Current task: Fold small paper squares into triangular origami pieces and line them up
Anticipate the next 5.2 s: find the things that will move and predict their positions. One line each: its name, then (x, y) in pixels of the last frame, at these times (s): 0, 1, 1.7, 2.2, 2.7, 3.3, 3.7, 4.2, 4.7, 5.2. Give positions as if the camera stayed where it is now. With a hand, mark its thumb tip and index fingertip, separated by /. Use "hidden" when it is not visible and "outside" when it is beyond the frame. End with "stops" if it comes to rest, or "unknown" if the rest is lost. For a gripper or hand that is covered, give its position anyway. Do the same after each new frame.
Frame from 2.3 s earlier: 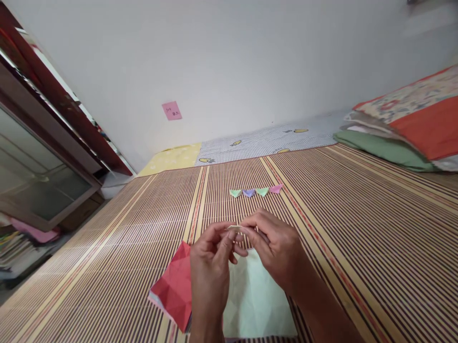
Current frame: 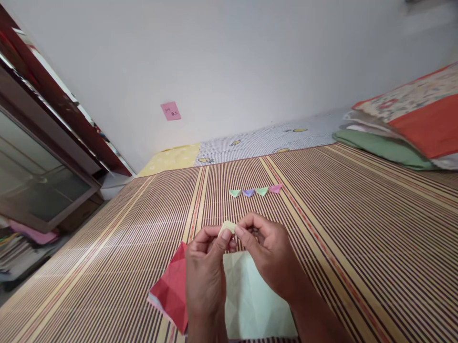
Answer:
small yellow origami paper: (228, 227) (231, 227) (233, 231) (232, 235) (238, 238) (239, 230) (245, 231) stops
left hand: (230, 228)/(228, 234) (233, 229)/(234, 239) (229, 231)/(227, 230) (238, 232)/(238, 238) (237, 232)/(236, 238) (237, 231)/(236, 232) (242, 232)/(243, 232) (245, 230)/(242, 228) (242, 233)/(240, 230) (244, 233)/(248, 233)
right hand: (235, 226)/(237, 240) (239, 226)/(242, 241) (242, 228)/(240, 239) (242, 229)/(238, 238) (246, 226)/(243, 237) (243, 228)/(245, 232) (255, 229)/(247, 228) (251, 227)/(247, 223) (252, 225)/(242, 230) (255, 221)/(246, 223)

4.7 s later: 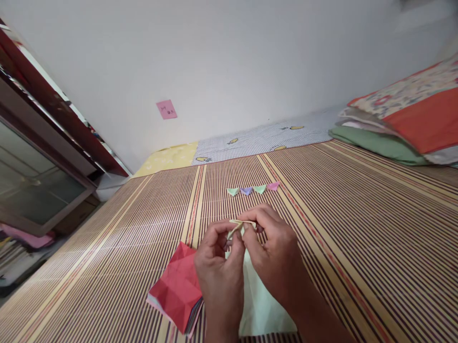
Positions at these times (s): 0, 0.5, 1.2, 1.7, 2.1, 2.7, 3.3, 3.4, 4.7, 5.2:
small yellow origami paper: (240, 226) (243, 226) (246, 224) (233, 223) (251, 232) (249, 234) (250, 242) (248, 242) (242, 232) (244, 228)
left hand: (241, 232)/(239, 229) (242, 232)/(246, 231) (244, 233)/(251, 238) (234, 228)/(232, 228) (243, 234)/(251, 232) (239, 238)/(250, 235) (248, 241)/(248, 246) (246, 240)/(244, 246) (240, 232)/(244, 234) (244, 232)/(247, 232)
right hand: (250, 224)/(240, 229) (253, 219)/(244, 222) (255, 220)/(247, 225) (244, 220)/(240, 215) (250, 230)/(257, 240) (249, 226)/(257, 240) (250, 223)/(255, 237) (249, 223)/(253, 236) (252, 229)/(241, 227) (251, 227)/(241, 225)

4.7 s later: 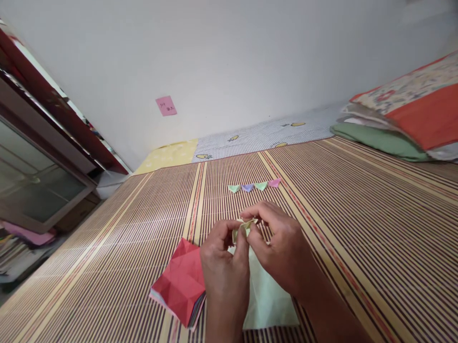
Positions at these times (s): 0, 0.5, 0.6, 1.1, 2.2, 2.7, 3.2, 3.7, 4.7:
small yellow origami paper: (244, 228) (247, 223) (248, 223) (245, 223) (241, 224) (239, 224) (236, 225) (235, 230) (237, 229)
right hand: (255, 224)/(243, 223) (254, 223)/(244, 221) (254, 224)/(244, 220) (256, 220)/(240, 211) (254, 216)/(246, 221) (250, 217)/(245, 225) (248, 218)/(246, 228) (250, 223)/(236, 222) (245, 223)/(240, 231)

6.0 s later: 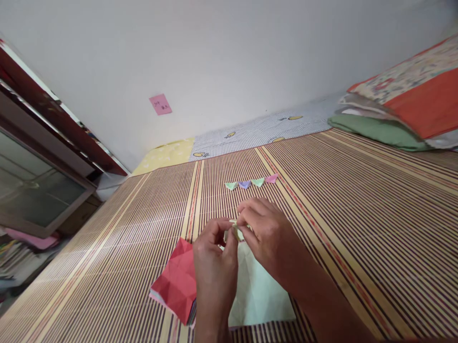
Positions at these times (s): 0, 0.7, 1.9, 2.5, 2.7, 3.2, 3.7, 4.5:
left hand: (234, 226)/(238, 231) (234, 227)/(241, 231) (224, 209)/(243, 217) (244, 219)/(245, 210) (244, 220)/(245, 215) (232, 218)/(232, 209) (242, 219)/(238, 208) (230, 217)/(236, 213)
right hand: (243, 219)/(242, 232) (244, 217)/(235, 221) (240, 224)/(239, 234) (247, 220)/(248, 231) (247, 224)/(240, 230) (249, 217)/(250, 220) (251, 219)/(252, 224) (252, 223)/(244, 231)

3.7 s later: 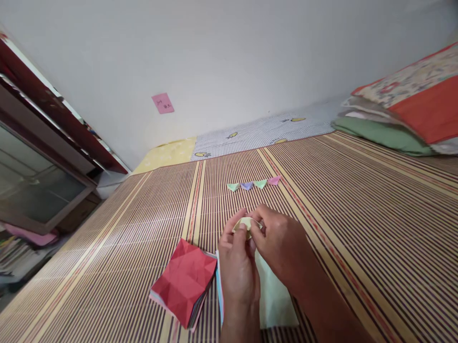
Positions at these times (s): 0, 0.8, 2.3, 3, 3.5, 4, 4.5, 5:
small yellow origami paper: (245, 225) (241, 230) (255, 191) stops
multicolored paper stack with red outer sheet: (183, 281) (183, 281) (183, 281) (183, 281) (194, 275) (190, 280) (184, 290) (243, 262)
left hand: (245, 221)/(241, 210) (232, 219)/(239, 215) (226, 217)/(230, 215) (81, 266)/(94, 253) (183, 265)/(175, 262) unknown
right hand: (254, 221)/(255, 226) (255, 225)/(247, 233) (258, 192)/(258, 186) (217, 249)/(216, 244) (249, 251)/(245, 246) (282, 266)/(280, 253) (246, 280)/(238, 250) (272, 256)/(260, 250)

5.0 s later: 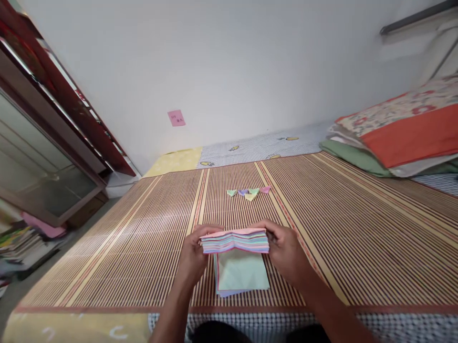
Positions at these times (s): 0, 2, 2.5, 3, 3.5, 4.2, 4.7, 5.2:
multicolored paper stack with red outer sheet: (235, 242) (235, 268) (232, 263) (233, 263) (233, 259) (228, 253) stops
pink paper square: (235, 232) (237, 261) (232, 257) (233, 257) (233, 256) (231, 255) (232, 256) (232, 249)
left hand: (223, 240)/(223, 237) (242, 264)/(247, 243) (233, 265)/(235, 245) (232, 256)/(232, 241) unknown
right hand: (255, 238)/(247, 233) (230, 272)/(225, 244) (232, 261)/(230, 241) (239, 253)/(235, 236) (246, 251)/(248, 231) (238, 279)/(229, 264) (233, 281)/(229, 268) (235, 265)/(231, 271)

